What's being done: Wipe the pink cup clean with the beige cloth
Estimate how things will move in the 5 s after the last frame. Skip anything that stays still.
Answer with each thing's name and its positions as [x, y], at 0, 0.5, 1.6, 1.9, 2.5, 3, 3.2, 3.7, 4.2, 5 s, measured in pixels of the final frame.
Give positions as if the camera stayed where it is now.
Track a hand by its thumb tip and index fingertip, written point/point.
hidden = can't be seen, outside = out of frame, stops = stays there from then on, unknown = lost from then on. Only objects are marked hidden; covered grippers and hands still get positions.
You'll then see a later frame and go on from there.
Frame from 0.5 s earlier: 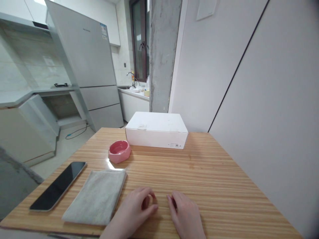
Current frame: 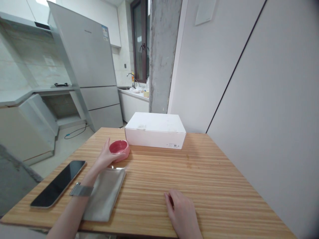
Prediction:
pink faceted cup: [120, 151] [130, 149] [155, 155] [155, 155] [155, 155] [155, 155] [155, 155] [155, 155] [156, 155] [151, 162]
beige cloth: [102, 194] [102, 194] [102, 194] [102, 194] [102, 194] [130, 182] [155, 186] [179, 200] [187, 166] [159, 165]
left hand: [124, 151]/[111, 139] [134, 150]/[123, 140] [160, 159]/[155, 144] [160, 162]/[153, 143] [109, 213]/[116, 189] [130, 183]/[136, 188] [154, 195]/[161, 189] [174, 212]/[179, 191] [162, 163]/[155, 145] [150, 150]/[159, 160]
right hand: [167, 194]/[168, 203] [167, 193]/[168, 203] [168, 194]/[168, 204] [168, 194]/[169, 205] [168, 194]/[168, 205] [171, 193]/[166, 195] [177, 191]/[164, 189] [183, 187]/[173, 188] [193, 158]/[189, 157] [162, 187]/[154, 169]

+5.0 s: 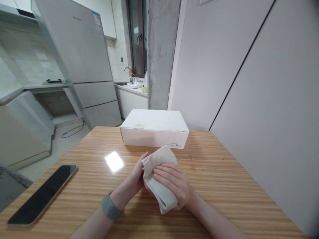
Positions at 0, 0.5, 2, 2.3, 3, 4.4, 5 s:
pink faceted cup: [150, 166] [147, 172] hidden hidden [160, 167] [147, 186] [162, 169]
beige cloth: [160, 177] [159, 169] [166, 179] [162, 188] [173, 167] [162, 187] [174, 171]
right hand: [164, 198]/[153, 176] [158, 185]/[150, 168] [166, 194]/[157, 180] [163, 200]/[154, 188] [169, 186]/[162, 167] [162, 197]/[153, 189] [173, 188]/[165, 173]

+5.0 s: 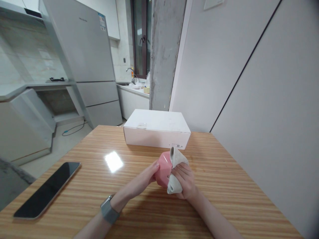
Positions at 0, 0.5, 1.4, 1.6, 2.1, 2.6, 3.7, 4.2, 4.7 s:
pink faceted cup: [164, 169] [152, 184] [152, 182] [155, 178] [153, 173] [157, 174] [159, 169] [162, 172] [161, 163]
beige cloth: [176, 170] [165, 184] [166, 182] [168, 177] [167, 177] [169, 176] [171, 157] [174, 154] [176, 159]
left hand: [159, 164]/[169, 161] [159, 161]/[165, 166] [158, 158]/[164, 165] [158, 159]/[165, 167] [154, 159]/[159, 164] [159, 161]/[162, 166] [150, 153]/[161, 152] [153, 155]/[166, 159] [148, 154]/[164, 156]
right hand: [175, 187]/[167, 172] [167, 194]/[157, 186] [167, 193]/[158, 183] [168, 192]/[158, 178] [166, 194]/[157, 179] [169, 187]/[160, 176] [173, 165]/[168, 153] [175, 152]/[163, 154] [174, 156]/[167, 153]

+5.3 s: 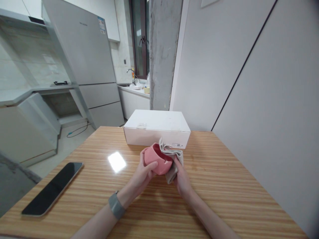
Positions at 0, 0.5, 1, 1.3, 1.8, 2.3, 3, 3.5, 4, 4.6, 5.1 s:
pink faceted cup: [158, 159] [164, 163] [161, 162] [165, 165] [163, 164] [165, 164] [161, 163] [164, 167] [165, 164] [160, 159] [162, 165]
left hand: [158, 162]/[150, 145] [157, 160]/[158, 148] [164, 171]/[153, 150] [161, 163]/[159, 149] [159, 165]/[157, 149] [156, 157]/[157, 147] [164, 170]/[156, 147] [161, 171]/[161, 151] [158, 161]/[158, 149] [156, 160]/[153, 147] [161, 166]/[156, 147]
right hand: [174, 154]/[169, 150] [179, 152]/[173, 148] [176, 154]/[172, 149] [178, 153]/[174, 148] [178, 152]/[174, 147] [179, 153]/[175, 148] stops

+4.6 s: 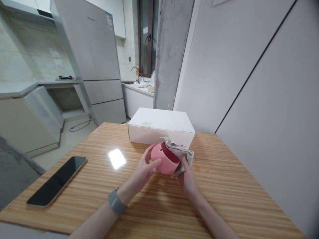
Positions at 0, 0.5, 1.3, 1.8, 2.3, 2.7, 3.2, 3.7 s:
pink faceted cup: [165, 159] [166, 165] [162, 158] [161, 154] [164, 159] [164, 156] [166, 159] [166, 162]
beige cloth: [181, 154] [177, 154] [175, 155] [182, 153] [181, 155] [182, 157] stops
left hand: [161, 159]/[158, 146] [166, 166]/[160, 146] [161, 159]/[155, 144] [151, 149]/[157, 146] [157, 154]/[162, 151] [151, 150]/[159, 150] [160, 160]/[160, 146] [157, 155]/[156, 147]
right hand: [182, 155]/[176, 150] [182, 156]/[178, 150] [177, 160]/[175, 150] [189, 151]/[183, 148] [181, 155]/[174, 152] [180, 158]/[177, 153] [183, 156]/[177, 150] [183, 155]/[177, 151]

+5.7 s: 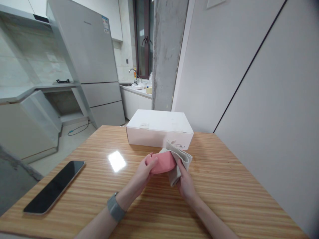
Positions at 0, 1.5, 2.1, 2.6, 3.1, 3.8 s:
pink faceted cup: [161, 163] [168, 167] [163, 166] [167, 171] [165, 167] [162, 166]
left hand: [156, 156]/[160, 154] [164, 166]/[157, 150] [163, 163]/[153, 148] [168, 173]/[160, 151] [157, 159]/[156, 149] [160, 160]/[154, 149]
right hand: [178, 160]/[175, 154] [183, 153]/[174, 151] [177, 160]/[177, 155] [181, 155]/[176, 153] [178, 157]/[172, 154] [177, 160]/[173, 153]

